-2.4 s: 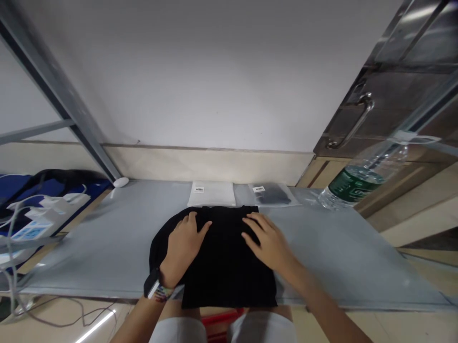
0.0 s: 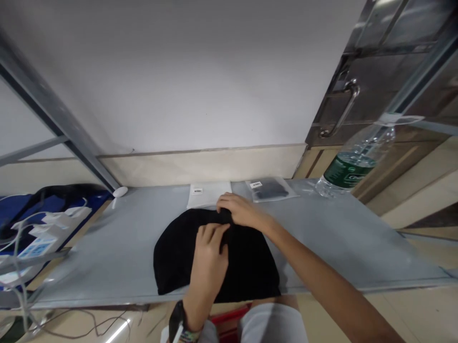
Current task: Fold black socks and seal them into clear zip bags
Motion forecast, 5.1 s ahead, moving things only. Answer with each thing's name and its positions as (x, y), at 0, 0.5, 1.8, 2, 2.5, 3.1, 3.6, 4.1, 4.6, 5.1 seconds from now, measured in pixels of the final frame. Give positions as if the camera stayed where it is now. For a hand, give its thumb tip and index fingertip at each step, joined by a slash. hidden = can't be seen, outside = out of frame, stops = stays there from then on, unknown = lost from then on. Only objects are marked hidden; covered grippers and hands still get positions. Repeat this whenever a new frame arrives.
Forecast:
black fabric garment: (238, 233) (245, 237) (229, 219) (227, 217) (228, 225) (232, 229) (253, 197) (250, 199) (244, 202) (227, 201)
left hand: (218, 240)/(230, 226) (237, 249)/(249, 240) (230, 221)/(225, 216) (231, 219)/(229, 215) (227, 210)/(226, 215) (222, 205)/(223, 211) (210, 201)/(212, 204) (211, 201)/(212, 203) (210, 199)/(210, 202) (212, 193)/(217, 193)
right hand: (227, 210)/(218, 216) (249, 217)/(232, 220) (233, 222)/(232, 209) (232, 220)/(232, 204) (234, 226)/(232, 219) (235, 223)/(235, 215) (256, 197)/(261, 192) (252, 199)/(256, 195) (246, 201)/(248, 196) (230, 200)/(228, 195)

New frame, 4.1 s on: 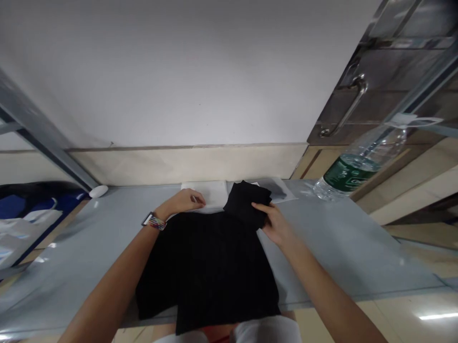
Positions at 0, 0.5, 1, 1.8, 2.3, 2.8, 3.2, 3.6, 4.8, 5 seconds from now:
black fabric garment: (247, 203) (240, 207) (221, 205) (229, 207) (227, 210) (230, 213) (226, 196) (224, 199) (222, 202) (221, 204)
clear zip bag with barcode label: (206, 194) (206, 194) (204, 187) (207, 195) (203, 195) (210, 192) (214, 190) (215, 195) (222, 201) (223, 203)
left hand: (203, 204)/(205, 207) (202, 202)/(203, 206) (205, 196)/(211, 196) (218, 202)/(220, 202) (217, 202)/(217, 198) (225, 204)/(224, 208) (226, 203)/(223, 208) (215, 193)/(213, 183) (224, 198)/(224, 197) (228, 202)/(227, 199)
right hand: (249, 203)/(253, 199) (242, 206)/(245, 200) (226, 205)/(223, 199) (229, 204)/(229, 201) (226, 198)/(226, 200) (226, 198)/(226, 200) (228, 189)/(229, 193) (232, 184)/(231, 189) (228, 199)/(227, 195) (222, 203)/(224, 196)

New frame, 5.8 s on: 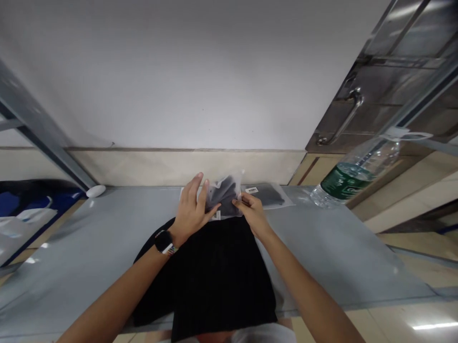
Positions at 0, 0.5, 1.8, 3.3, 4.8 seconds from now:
black fabric garment: (225, 197) (221, 196) (207, 212) (211, 201) (274, 189)
clear zip bag with barcode label: (223, 197) (220, 194) (206, 210) (211, 200) (274, 190)
left hand: (221, 205)/(208, 178) (210, 207)/(218, 196) (211, 213)/(209, 213) (191, 192)/(191, 194) (202, 212)/(206, 210)
right hand: (231, 198)/(232, 200) (242, 196)/(235, 194) (207, 215)/(205, 216) (240, 202)/(236, 206) (266, 194)/(272, 193)

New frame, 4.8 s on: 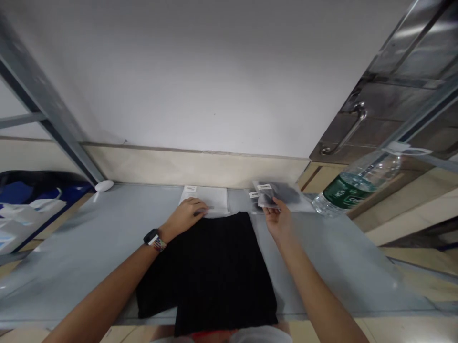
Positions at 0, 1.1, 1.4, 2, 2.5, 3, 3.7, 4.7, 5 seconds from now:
right hand: (270, 198)/(276, 198) (250, 200)/(247, 191) (252, 203)/(250, 192) (226, 210)/(220, 208) (225, 212)/(222, 215) (227, 210)/(224, 214) (225, 208)/(221, 211) (230, 210)/(224, 205) (227, 210)/(223, 207)

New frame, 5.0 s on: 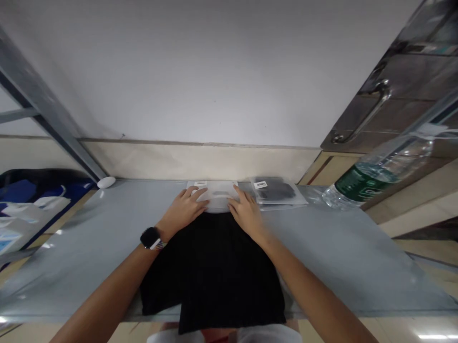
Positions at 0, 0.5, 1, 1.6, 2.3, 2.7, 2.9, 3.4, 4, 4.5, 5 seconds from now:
black fabric garment: (215, 264) (215, 264) (213, 264) (209, 265) (223, 258) (226, 259) (228, 258) (228, 260) (231, 268) (227, 267) (228, 262)
left hand: (204, 206)/(209, 203) (165, 236)/(155, 241) (154, 250)/(153, 258) (147, 253)/(152, 252) (210, 289)/(232, 270) (219, 308)/(242, 282) (214, 299)/(223, 278) (225, 309)/(229, 286) (222, 316)/(228, 280) (196, 324)/(210, 309) (187, 314)/(204, 297)
right hand: (230, 204)/(226, 201) (211, 214)/(204, 214) (180, 215)/(177, 219) (189, 208)/(184, 214) (220, 212)/(206, 216) (221, 217)/(213, 222) (227, 214)/(210, 214) (219, 207)/(203, 208) (198, 243)/(186, 227) (226, 263)/(214, 255) (275, 295)/(264, 298)

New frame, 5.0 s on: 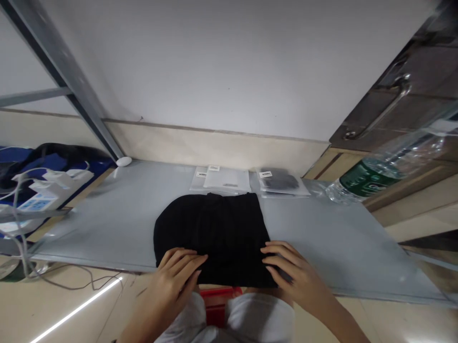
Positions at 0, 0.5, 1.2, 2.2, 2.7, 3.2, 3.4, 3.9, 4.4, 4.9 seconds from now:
black fabric garment: (230, 238) (229, 228) (232, 211) (239, 206) (250, 204) (250, 206) (252, 206) (256, 204) (248, 210) (251, 215)
left hand: (194, 268)/(209, 257) (195, 250)/(201, 242) (208, 196)/(200, 191) (210, 202)/(213, 209) (239, 209)/(246, 197) (240, 210)/(233, 202) (246, 214)/(239, 199) (252, 202)/(248, 203) (241, 200)/(238, 199) (247, 205)/(244, 201)
right hand: (270, 264)/(260, 265) (276, 245)/(269, 244) (260, 197)/(255, 193) (219, 225)/(219, 195) (258, 209)/(264, 196) (260, 210)/(264, 213) (261, 211)/(261, 211) (264, 206)/(270, 204) (268, 210)/(267, 199) (256, 216)/(259, 203)

